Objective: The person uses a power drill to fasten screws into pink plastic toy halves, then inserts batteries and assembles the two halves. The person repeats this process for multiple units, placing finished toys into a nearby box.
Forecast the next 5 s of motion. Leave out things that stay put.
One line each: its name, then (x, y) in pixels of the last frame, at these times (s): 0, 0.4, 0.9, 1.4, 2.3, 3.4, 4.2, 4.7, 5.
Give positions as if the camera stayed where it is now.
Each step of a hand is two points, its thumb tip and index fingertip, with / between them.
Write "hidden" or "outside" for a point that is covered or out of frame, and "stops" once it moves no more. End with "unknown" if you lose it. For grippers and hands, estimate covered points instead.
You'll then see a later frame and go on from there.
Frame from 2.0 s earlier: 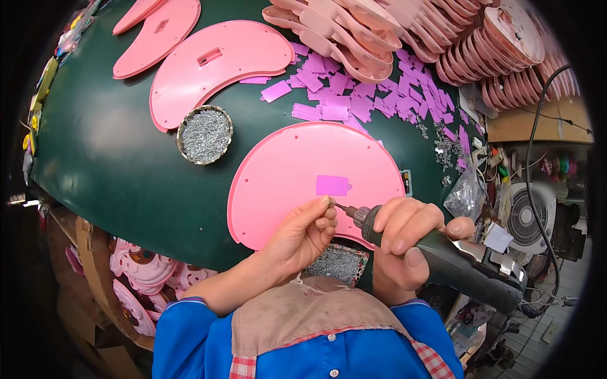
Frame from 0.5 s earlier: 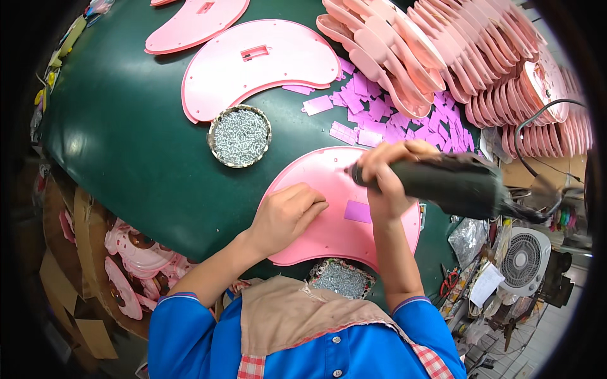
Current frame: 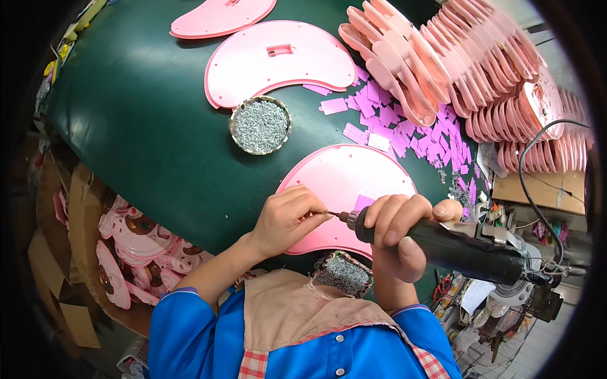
dark electric screwdriver: (448, 246) (421, 257) (408, 230) (413, 209) (423, 226) (437, 177) (423, 267) (397, 297) (372, 280)
left hand: (328, 217)/(321, 213) (311, 215)/(305, 213) (301, 206)/(293, 204) (296, 203)/(293, 185) (267, 123)/(260, 122) (271, 140)/(270, 135) (301, 233)/(301, 226) (294, 253)/(290, 249) (276, 253)/(272, 244)
right hand: (407, 245)/(443, 207) (362, 257)/(408, 215) (334, 218)/(380, 188) (343, 208)/(389, 170) (365, 224)/(405, 186) (390, 153)/(423, 136) (359, 260)/(405, 227) (331, 292)/(367, 266) (306, 264)/(329, 250)

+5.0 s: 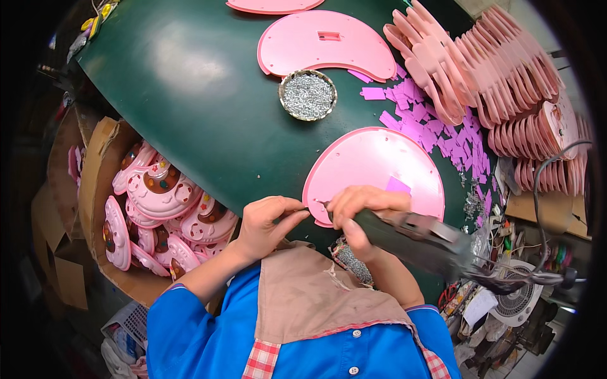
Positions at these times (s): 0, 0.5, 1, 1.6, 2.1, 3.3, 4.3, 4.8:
dark electric screwdriver: (408, 237) (441, 248) (449, 267) (459, 261) (464, 264) (468, 293) (465, 297) (450, 279)
left hand: (305, 217)/(302, 207) (324, 227)/(320, 221) (315, 215)/(320, 202) (350, 229)/(356, 225) (361, 230)/(365, 221) (366, 114)/(360, 116) (372, 185)/(379, 158) (297, 85)/(294, 83)
right hand: (343, 219)/(373, 199) (382, 242)/(422, 210) (401, 243)/(437, 228) (418, 246)/(450, 227) (423, 251)/(456, 231) (450, 267)/(470, 265) (434, 273)/(465, 262) (417, 250)/(443, 242)

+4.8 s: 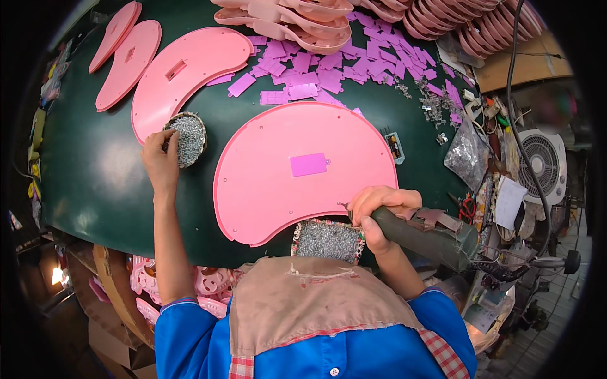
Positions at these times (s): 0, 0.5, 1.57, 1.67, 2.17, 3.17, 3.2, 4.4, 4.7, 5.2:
dark electric screwdriver: (419, 235) (466, 229) (415, 103) (413, 100) (497, 171) (475, 156) (479, 155) (479, 179) stops
assembled pink crescent toy: (305, 165) (305, 165) (305, 165) (305, 165) (305, 165) (321, 163) (322, 165) (211, 271) (193, 286) hidden
left hand: (177, 134)/(174, 134) (310, 191)/(313, 190) (328, 138)/(326, 128) (329, 139)/(327, 128) (369, 165)/(372, 153) (284, 121)/(267, 111) (289, 120)/(271, 109) (208, 280)/(197, 276) (116, 210)/(106, 206) (198, 98)/(187, 69)
right hand: (358, 221)/(383, 197) (404, 236)/(451, 199) (357, 100)/(377, 79) (357, 101)/(374, 80) (447, 161)/(473, 136) (436, 149)/(450, 129) (446, 148)/(456, 127) (419, 129)/(431, 111) (342, 38)/(362, 7) (331, 23)/(343, 18)

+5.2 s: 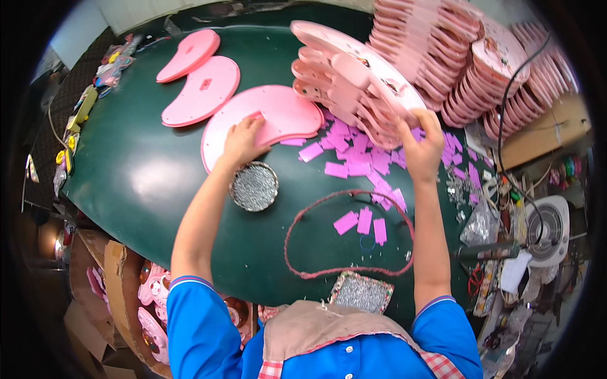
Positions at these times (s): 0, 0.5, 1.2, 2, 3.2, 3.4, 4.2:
pink crescent back cover: (261, 116) (243, 110) (309, 206) (305, 205) (310, 205) (302, 204) (302, 203)
pink toy shell with wiring: (360, 68) (348, 227) (376, 230) stops
left hand: (266, 148)/(262, 119) (236, 130)/(233, 112) (288, 240)/(290, 211) (301, 255)/(296, 208) (300, 255)/(299, 214) (289, 248)/(291, 213) (289, 254)/(300, 215)
right hand: (398, 120)/(408, 118) (391, 286)/(406, 280) (331, 223)/(327, 226) (332, 240)/(325, 227) (325, 228)/(324, 224) (329, 230)/(330, 223) (322, 245)/(321, 236)

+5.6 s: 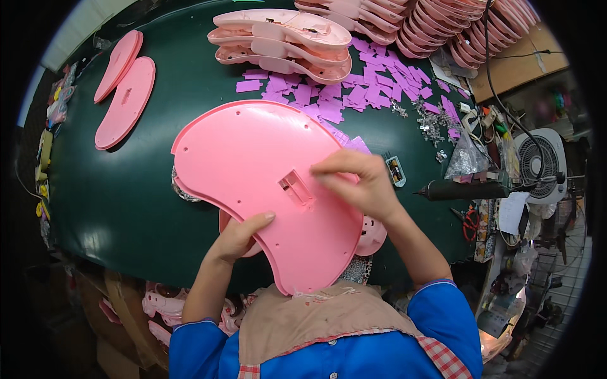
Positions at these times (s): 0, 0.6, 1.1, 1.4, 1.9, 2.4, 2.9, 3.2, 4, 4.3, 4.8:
pink crescent back cover: (280, 185) (279, 193) (306, 156) (302, 156) (302, 156) (302, 156) (311, 199) (311, 183) (333, 193) (337, 191) (326, 194)
small teal battery pack: (396, 171) (396, 171) (407, 166) (324, 147) (331, 133) (394, 160) stops
purple battery door: hidden hidden hidden hidden hidden hidden hidden hidden (354, 105) (375, 120) (331, 195)
left hand: (270, 214)/(277, 192) (282, 235)/(289, 214) (289, 191)/(306, 184) (282, 237)/(307, 247) (291, 238)/(299, 245) (312, 249)/(309, 226) (250, 208)/(221, 178) (257, 172)/(234, 147) (316, 223)/(292, 180) (318, 219)/(297, 174) (319, 221)/(298, 178)
right hand: (323, 177)/(316, 167) (335, 233)/(314, 219) (400, 166)/(405, 159) (323, 158)/(316, 147) (327, 143)/(324, 130) (397, 156)/(402, 148) (369, 212)/(391, 194) (351, 148)/(365, 149) (352, 108)/(359, 94) (374, 118)/(380, 107) (343, 207)/(336, 200)

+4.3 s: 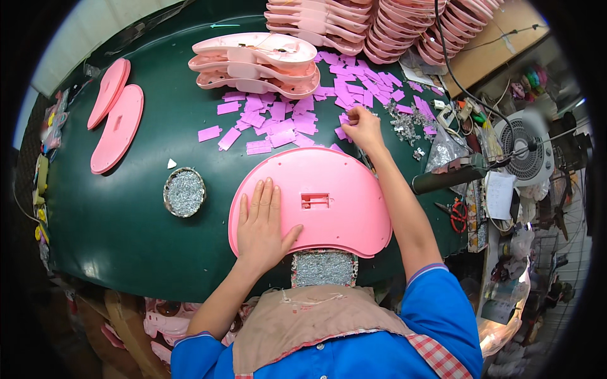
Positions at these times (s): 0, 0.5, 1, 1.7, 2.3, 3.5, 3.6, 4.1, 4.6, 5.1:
dark electric screwdriver: (451, 176) (451, 176) (451, 176) (446, 180) (414, 259) (423, 268) (429, 267) (423, 265) (390, 201) (385, 205)
purple battery door: (345, 127) (306, 202) (313, 203) stops
left hand: (298, 227)/(273, 187) (299, 229)/(274, 190) (303, 241)/(303, 207) (311, 279)/(309, 277) (324, 269)/(325, 262) (332, 263)/(334, 256) (331, 262)/(333, 255) (334, 263)/(335, 256) (317, 231)/(317, 225) (316, 232)/(314, 220)
right hand: (344, 126)/(348, 115) (320, 213)/(312, 207) (325, 235)/(326, 208) (414, 194)/(434, 167) (373, 284)/(413, 246) (393, 275)/(435, 234) (404, 273)/(445, 231) (396, 268)/(435, 227) (352, 196)/(379, 172) (370, 228)/(404, 187)

